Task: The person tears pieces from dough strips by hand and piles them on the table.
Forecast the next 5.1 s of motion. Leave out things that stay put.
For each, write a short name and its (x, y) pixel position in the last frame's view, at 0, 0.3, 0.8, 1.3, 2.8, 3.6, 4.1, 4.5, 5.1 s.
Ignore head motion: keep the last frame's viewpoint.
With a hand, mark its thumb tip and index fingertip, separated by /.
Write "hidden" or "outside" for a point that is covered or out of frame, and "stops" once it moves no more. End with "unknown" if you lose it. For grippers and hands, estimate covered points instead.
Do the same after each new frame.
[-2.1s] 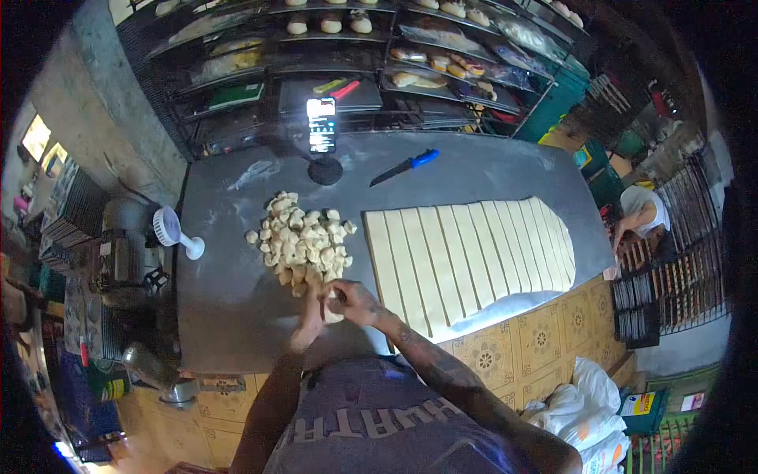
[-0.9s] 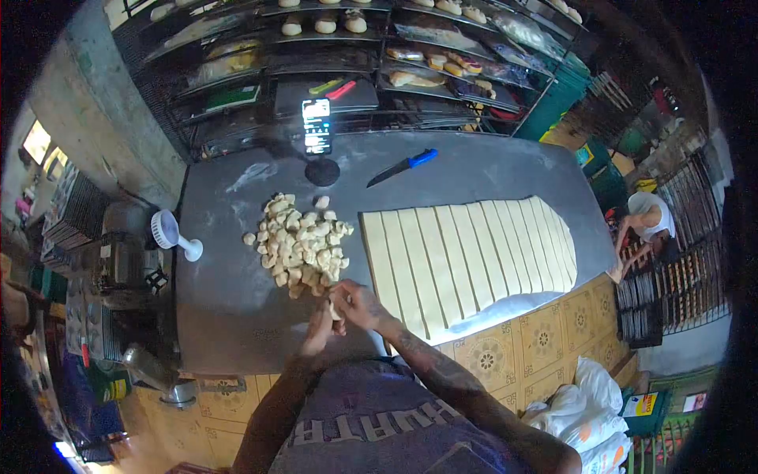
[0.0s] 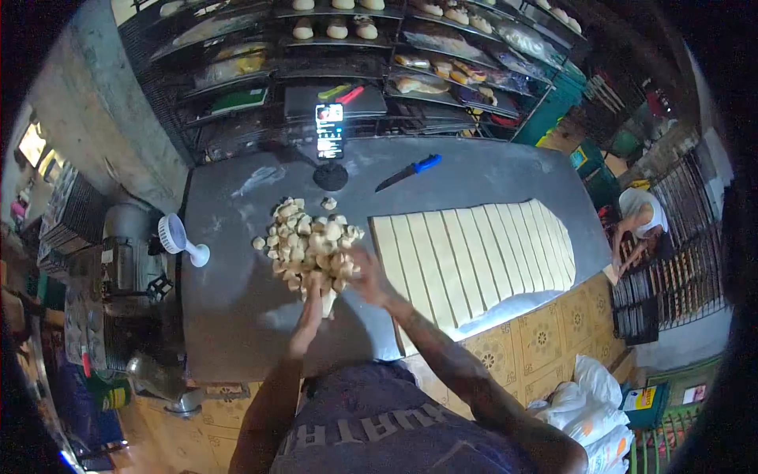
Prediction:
short dough strip: (328, 302) (358, 324) (358, 310) (336, 307) hidden hidden hidden hidden hidden
long dough strip: (390, 270) (390, 270) (390, 270) (390, 270) (390, 253) (391, 336) (358, 326) (373, 326) (351, 331)
left hand: (313, 276)/(326, 281) (342, 298)/(356, 305) (339, 275)/(350, 287) (332, 292)/(341, 299) (364, 236)/(365, 231) (384, 333)/(380, 326) (290, 357)/(282, 344) (435, 306)/(429, 289) (411, 301)/(405, 301)
right hand: (340, 273)/(340, 256) (353, 300)/(350, 288) (347, 281)/(353, 281) (348, 280)/(349, 257) (401, 270)/(399, 260) (418, 306)/(411, 291) (423, 307)/(415, 303) (447, 303)/(441, 302) (418, 296)/(416, 289)

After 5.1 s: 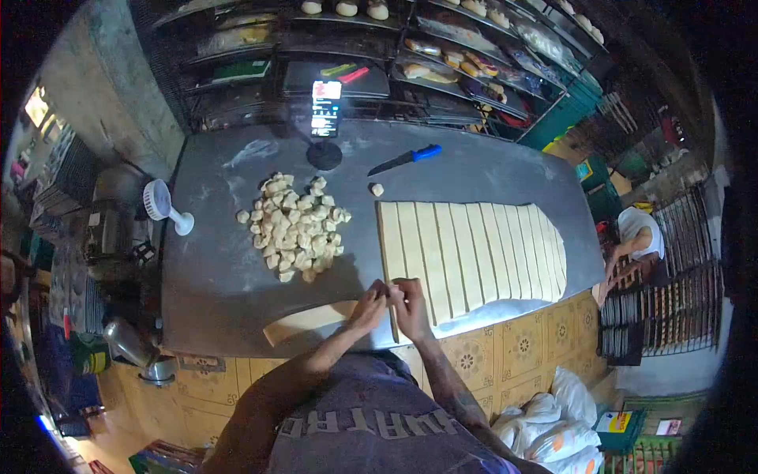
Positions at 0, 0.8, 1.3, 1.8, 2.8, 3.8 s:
left hand: (389, 293)/(383, 291) (368, 301)/(368, 298) (363, 297)/(345, 268) (337, 263)/(362, 270) (332, 261)/(339, 260) (323, 259)/(336, 259)
right hand: (395, 289)/(394, 282) (374, 292)/(378, 292) (349, 262)/(351, 265) (361, 284)/(360, 275) (349, 284)/(348, 267) (345, 273)/(347, 258)

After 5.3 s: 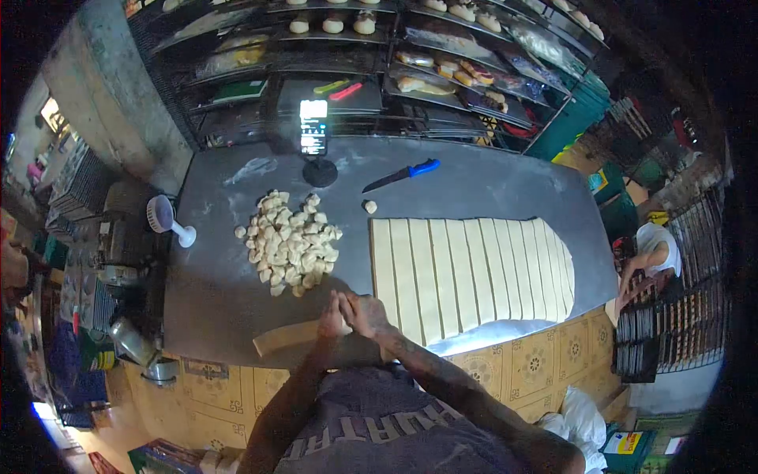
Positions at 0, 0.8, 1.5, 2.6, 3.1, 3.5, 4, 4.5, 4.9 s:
long dough strip: (303, 333) (279, 330) (280, 324) (277, 320) (288, 330) (270, 320) (293, 333) (281, 335) (296, 329)
left hand: (349, 309)/(338, 296) (253, 301)/(263, 318) (258, 297)/(262, 313) (251, 293)/(256, 312) (256, 307)/(269, 306) (261, 267)/(289, 263) (334, 313)/(340, 310) (312, 289)/(313, 288) (298, 290)/(310, 300)
right hand: (341, 297)/(349, 297) (303, 174)/(330, 152) (290, 137)/(325, 115) (290, 132)/(322, 113) (294, 139)/(328, 119) (271, 309)/(272, 291) (330, 292)/(336, 294) (301, 285)/(310, 289) (294, 281)/(299, 268)

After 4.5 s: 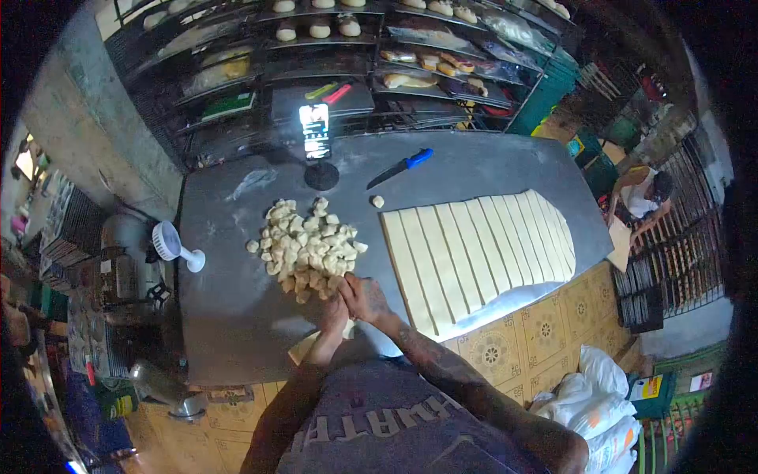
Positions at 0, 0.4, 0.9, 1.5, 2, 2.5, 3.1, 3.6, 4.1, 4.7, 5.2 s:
long dough strip: (322, 339) (334, 330) (326, 339) (336, 329) (323, 341) (334, 327) (318, 344) (332, 325) (331, 340) (349, 325) (327, 342)
left hand: (343, 288)/(340, 288) (330, 291)/(341, 299) (332, 300)/(345, 300) (325, 285)/(337, 284) (342, 310)/(348, 300) (316, 286)/(331, 286) (346, 304)/(334, 295) (306, 291)/(316, 279) (359, 300)/(339, 283) (323, 290)/(329, 278) (342, 298)/(336, 292)
right hand: (339, 284)/(347, 287) (335, 280)/(337, 266) (362, 299)/(364, 289) (337, 299)/(337, 281) (342, 299)/(342, 291) (336, 285)/(337, 270) (332, 294)/(335, 286) (329, 312)/(328, 295) (349, 287)/(353, 284) (344, 305)/(341, 296) (339, 290)/(341, 289)

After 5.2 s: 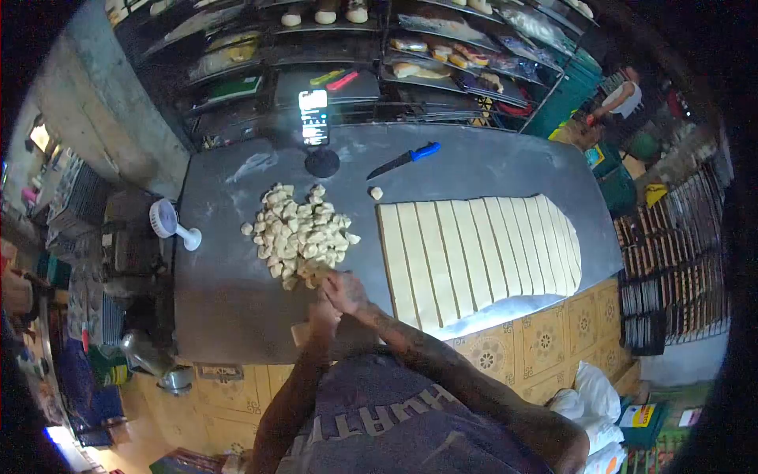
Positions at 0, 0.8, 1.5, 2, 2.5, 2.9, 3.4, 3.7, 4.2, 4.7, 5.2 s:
long dough strip: (306, 332) (317, 327) (319, 321) (345, 315) (317, 316) (346, 313) (333, 314) (334, 323) (357, 314) (324, 322) (354, 322)
left hand: (326, 289)/(323, 282) (342, 304)/(340, 287) (308, 282)/(314, 284) (347, 295)/(340, 282) (295, 274)/(318, 274) (340, 291)/(340, 293) (325, 288)/(331, 293) (314, 286)/(327, 283) (354, 284)/(358, 284) (304, 280)/(328, 290) (333, 292)/(351, 287)
right hand: (318, 281)/(323, 280) (335, 287)/(343, 290) (312, 297)/(310, 280) (330, 285)/(335, 277) (315, 293)/(313, 273) (343, 292)/(349, 287) (332, 258)/(337, 245) (326, 308)/(326, 297) (340, 283)/(341, 277) (322, 312)/(320, 297) (337, 302)/(342, 291)

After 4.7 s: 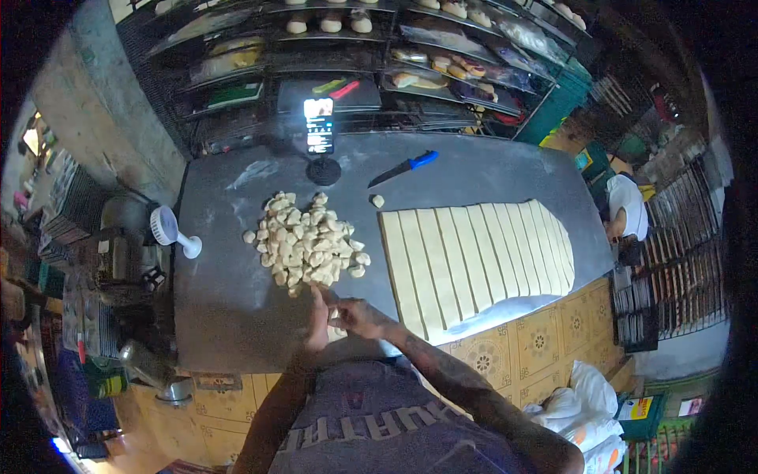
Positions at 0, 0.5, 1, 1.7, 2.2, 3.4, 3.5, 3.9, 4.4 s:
long dough strip: (335, 328) (364, 327) (330, 310) (360, 319) (337, 317) (339, 306) (351, 321) (352, 309) (329, 306)
left hand: (313, 287)/(337, 296) (345, 297)/(360, 292) (318, 280)/(330, 286) (351, 298)/(352, 293) (309, 277)/(328, 276) (322, 282)/(337, 286) (341, 288)/(354, 292) (342, 286)/(359, 284) (316, 274)/(328, 278)
right hand: (334, 318)/(331, 303) (346, 308)/(350, 297) (337, 280)/(343, 261) (346, 289)/(349, 292) (332, 291)/(337, 275) (335, 306)/(332, 286) (345, 297)/(349, 284) (345, 293)/(350, 291) (332, 289)/(333, 270)

